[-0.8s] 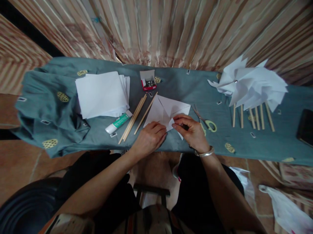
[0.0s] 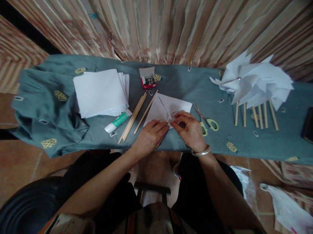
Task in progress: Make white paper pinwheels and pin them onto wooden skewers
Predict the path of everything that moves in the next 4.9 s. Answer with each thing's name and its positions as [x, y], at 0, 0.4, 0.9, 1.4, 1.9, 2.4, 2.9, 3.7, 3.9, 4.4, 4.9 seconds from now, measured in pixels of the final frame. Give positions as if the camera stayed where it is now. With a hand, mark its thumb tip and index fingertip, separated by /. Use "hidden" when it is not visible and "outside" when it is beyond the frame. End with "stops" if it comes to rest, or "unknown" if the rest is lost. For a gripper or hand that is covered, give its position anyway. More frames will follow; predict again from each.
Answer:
left hand: [165, 134]/[170, 128] [166, 133]/[170, 127] [166, 133]/[169, 128] [166, 134]/[169, 128] [166, 134]/[169, 128] [166, 134]/[169, 128] [166, 134]/[169, 128] [166, 133]/[169, 117] [168, 131]/[169, 114] [166, 129]/[162, 111] [168, 128]/[162, 114]
right hand: [173, 122]/[173, 124] [172, 121]/[173, 124] [172, 122]/[173, 124] [172, 122]/[172, 122] [172, 123]/[167, 119] [172, 124]/[166, 118] [172, 125]/[166, 118] [188, 122]/[183, 115] [183, 126]/[178, 119] [185, 130]/[182, 121] [182, 129]/[178, 120]

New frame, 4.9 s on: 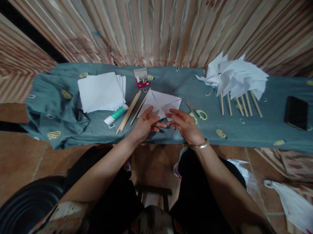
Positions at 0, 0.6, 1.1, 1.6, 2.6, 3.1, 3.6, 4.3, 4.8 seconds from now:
white paper square with diagonal cuts (pinwheel): [161, 108] [164, 112] [165, 117] [164, 118] [163, 116] stops
left hand: [160, 117]/[155, 107] [161, 121]/[159, 109] [161, 121]/[161, 112] [159, 124]/[161, 111] [164, 135]/[165, 132] [163, 137]/[165, 136] [164, 141]/[165, 138] [162, 139]/[167, 133] [162, 137]/[166, 134]
right hand: [171, 116]/[169, 111] [187, 109]/[186, 103] [184, 117]/[181, 110] [182, 125]/[182, 119] [185, 119]/[181, 114] [179, 133]/[172, 126] [172, 133]/[171, 133] [168, 126]/[169, 128] [168, 126]/[169, 128]

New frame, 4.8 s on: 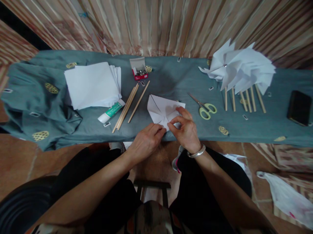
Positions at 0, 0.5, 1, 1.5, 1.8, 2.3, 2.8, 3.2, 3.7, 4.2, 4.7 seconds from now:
white paper square with diagonal cuts (pinwheel): [164, 112] [164, 113] [164, 113] [165, 113] [164, 113] [165, 113] [164, 113] [165, 113] [165, 116] [165, 116] [168, 118]
left hand: [162, 136]/[166, 132] [162, 136]/[165, 133] [162, 136]/[165, 132] [162, 137]/[165, 133] [162, 137]/[164, 133] [162, 137]/[165, 134] [161, 139]/[166, 133] [162, 138]/[166, 132] [159, 137]/[165, 131] [154, 135]/[162, 127] [146, 129]/[158, 119]
right hand: [169, 123]/[170, 126] [168, 123]/[170, 125] [168, 123]/[169, 123] [169, 124]/[165, 120] [169, 125]/[161, 119] [168, 126]/[160, 121] [169, 125]/[161, 123] [168, 122]/[161, 124] [180, 112]/[169, 108] [181, 107]/[176, 100] [188, 112]/[185, 107]

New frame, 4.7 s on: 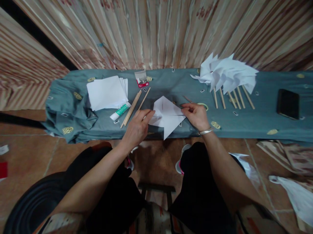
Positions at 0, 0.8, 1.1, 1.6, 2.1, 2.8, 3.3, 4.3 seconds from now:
left hand: [147, 122]/[156, 114] [159, 128]/[163, 124] [163, 129]/[166, 125] [161, 129]/[166, 124] [162, 129]/[166, 124] [163, 130]/[167, 126] stops
right hand: [183, 110]/[180, 107] [185, 124]/[183, 120] [182, 129]/[171, 122] [176, 122]/[172, 120] [170, 119]/[169, 115] [169, 118]/[166, 118] [169, 119]/[165, 119] [167, 118]/[163, 116]

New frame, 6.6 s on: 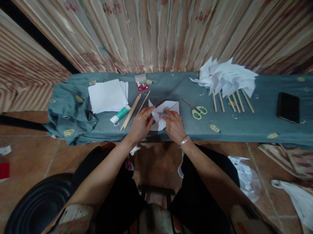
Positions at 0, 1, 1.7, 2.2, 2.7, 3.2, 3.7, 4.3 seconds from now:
white paper square with diagonal cuts (pinwheel): [162, 115] [163, 115] [163, 115] [163, 115] [164, 117] [165, 122] [166, 120] [165, 118]
left hand: [152, 118]/[156, 107] [158, 113]/[158, 103] [161, 122]/[164, 114] [162, 129]/[167, 124] [156, 129]/[160, 124] [156, 133]/[161, 125] [162, 135]/[165, 133] [164, 134]/[164, 134]
right hand: [166, 121]/[161, 118] [166, 120]/[161, 119] [170, 119]/[162, 117] [175, 111]/[169, 105] [178, 109]/[176, 105] [184, 121]/[183, 116] [183, 126]/[183, 123] [185, 123]/[179, 120]

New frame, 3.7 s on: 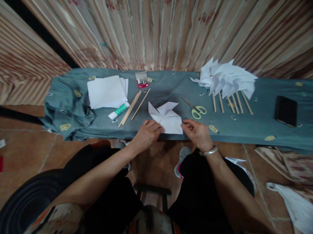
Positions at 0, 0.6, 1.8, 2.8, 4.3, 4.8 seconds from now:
right hand: [182, 125]/[182, 122] [184, 122]/[178, 118] [168, 121]/[166, 118] [168, 120]/[166, 118] [165, 121]/[162, 121] [165, 122]/[163, 122]

